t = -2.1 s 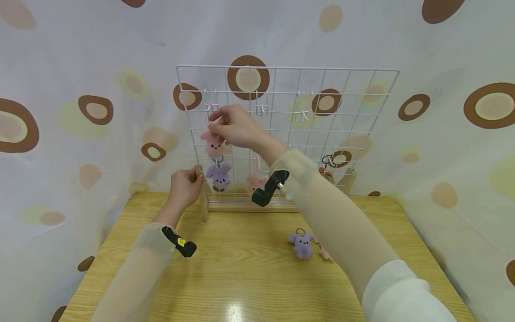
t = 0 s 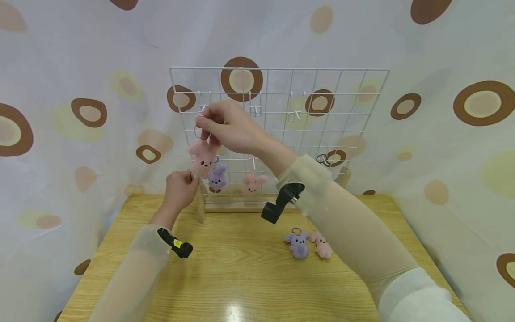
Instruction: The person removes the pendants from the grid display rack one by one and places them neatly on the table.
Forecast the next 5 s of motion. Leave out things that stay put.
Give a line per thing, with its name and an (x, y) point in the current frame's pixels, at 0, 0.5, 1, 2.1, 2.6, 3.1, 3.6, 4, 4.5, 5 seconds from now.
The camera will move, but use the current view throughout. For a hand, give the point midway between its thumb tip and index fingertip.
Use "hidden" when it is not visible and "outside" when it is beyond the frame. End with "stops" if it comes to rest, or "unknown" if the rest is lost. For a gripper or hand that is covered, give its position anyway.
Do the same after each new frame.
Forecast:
pink plush bunny keychain: (204, 158) (214, 175) (229, 184) (258, 194) (266, 207) (271, 217) (272, 229) (275, 241) (276, 254) (271, 250)
right hand: (207, 129) (221, 147) (237, 159) (269, 176) (275, 189) (280, 202) (283, 215) (285, 228) (282, 235) (278, 224)

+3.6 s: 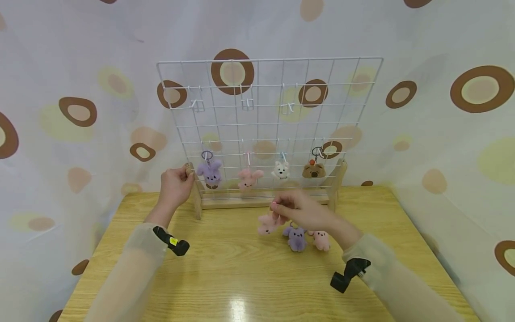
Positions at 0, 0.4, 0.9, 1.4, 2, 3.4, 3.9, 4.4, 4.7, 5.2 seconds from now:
pink plush bunny keychain: (268, 224) (271, 236) (272, 249) (268, 244) (263, 238) (260, 235) stops
right hand: (278, 210) (280, 222) (278, 230) (274, 219) (270, 211) (300, 190) (319, 169) (323, 159) stops

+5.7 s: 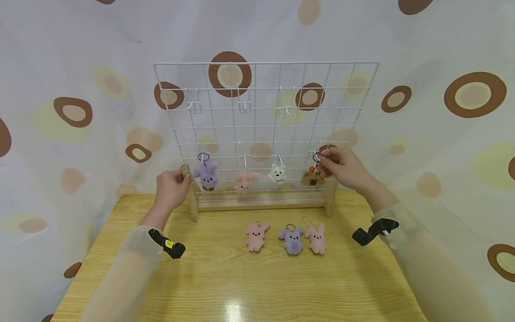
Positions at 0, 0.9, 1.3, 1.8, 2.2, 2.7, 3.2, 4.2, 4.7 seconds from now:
brown plush capybara keychain: (313, 178) (304, 190) (293, 199) (281, 212) (268, 217) (250, 228) (235, 239) (225, 250) (227, 242)
right hand: (322, 161) (312, 174) (301, 185) (286, 195) (275, 202) (256, 211) (241, 222) (237, 227) (238, 220)

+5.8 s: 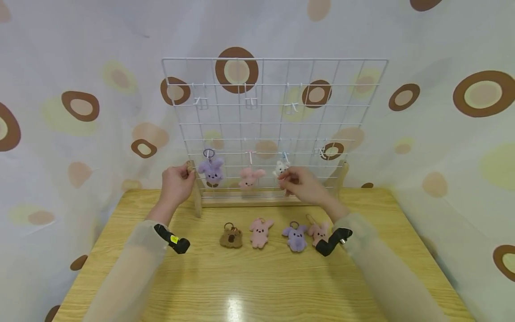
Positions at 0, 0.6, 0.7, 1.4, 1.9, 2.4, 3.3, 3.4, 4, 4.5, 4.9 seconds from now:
white plush dog keychain: (281, 169) (281, 169) (281, 170) (275, 170) (276, 169) (276, 170) (285, 182) (285, 182) (288, 182) (294, 202) (308, 221)
right hand: (284, 181) (289, 163) (290, 163) (283, 161) (283, 159) (281, 157) (288, 168) (288, 168) (292, 166) (301, 189) (315, 209)

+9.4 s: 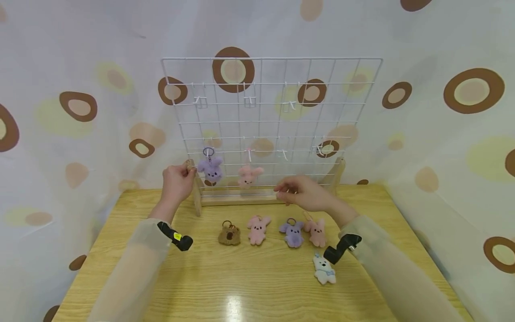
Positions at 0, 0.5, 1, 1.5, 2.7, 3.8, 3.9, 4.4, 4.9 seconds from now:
pink plush bunny keychain: (249, 176) (249, 176) (249, 176) (245, 176) (242, 177) (249, 192) (251, 193) (266, 203) (277, 221)
right hand: (280, 193) (265, 178) (257, 168) (254, 165) (251, 159) (254, 169) (256, 172) (271, 185) (286, 203)

